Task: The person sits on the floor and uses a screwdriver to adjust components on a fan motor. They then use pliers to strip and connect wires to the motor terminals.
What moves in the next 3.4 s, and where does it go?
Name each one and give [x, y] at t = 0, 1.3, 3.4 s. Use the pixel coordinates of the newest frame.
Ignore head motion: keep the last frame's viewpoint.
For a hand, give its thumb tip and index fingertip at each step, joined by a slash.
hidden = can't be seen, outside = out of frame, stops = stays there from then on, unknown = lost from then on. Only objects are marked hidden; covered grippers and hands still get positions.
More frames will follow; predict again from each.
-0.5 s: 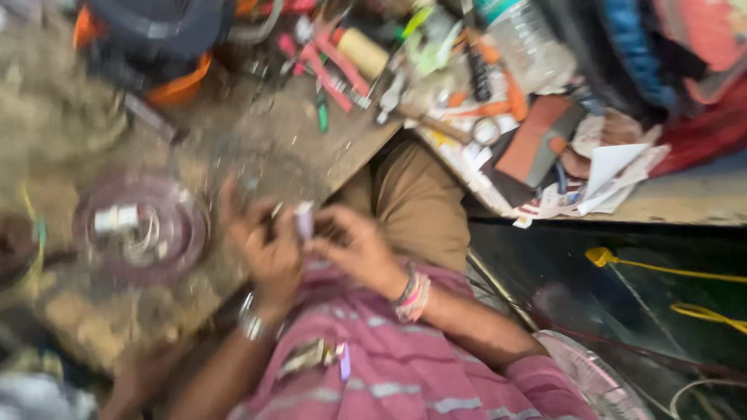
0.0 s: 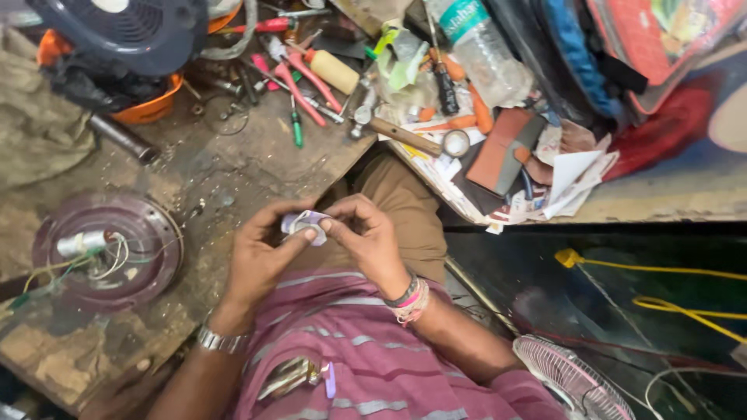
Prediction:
left hand: [312, 229]/[308, 205] [252, 362]/[291, 315] [147, 363]/[158, 375]
right hand: [327, 223]/[330, 215] [290, 396]/[281, 387] unknown

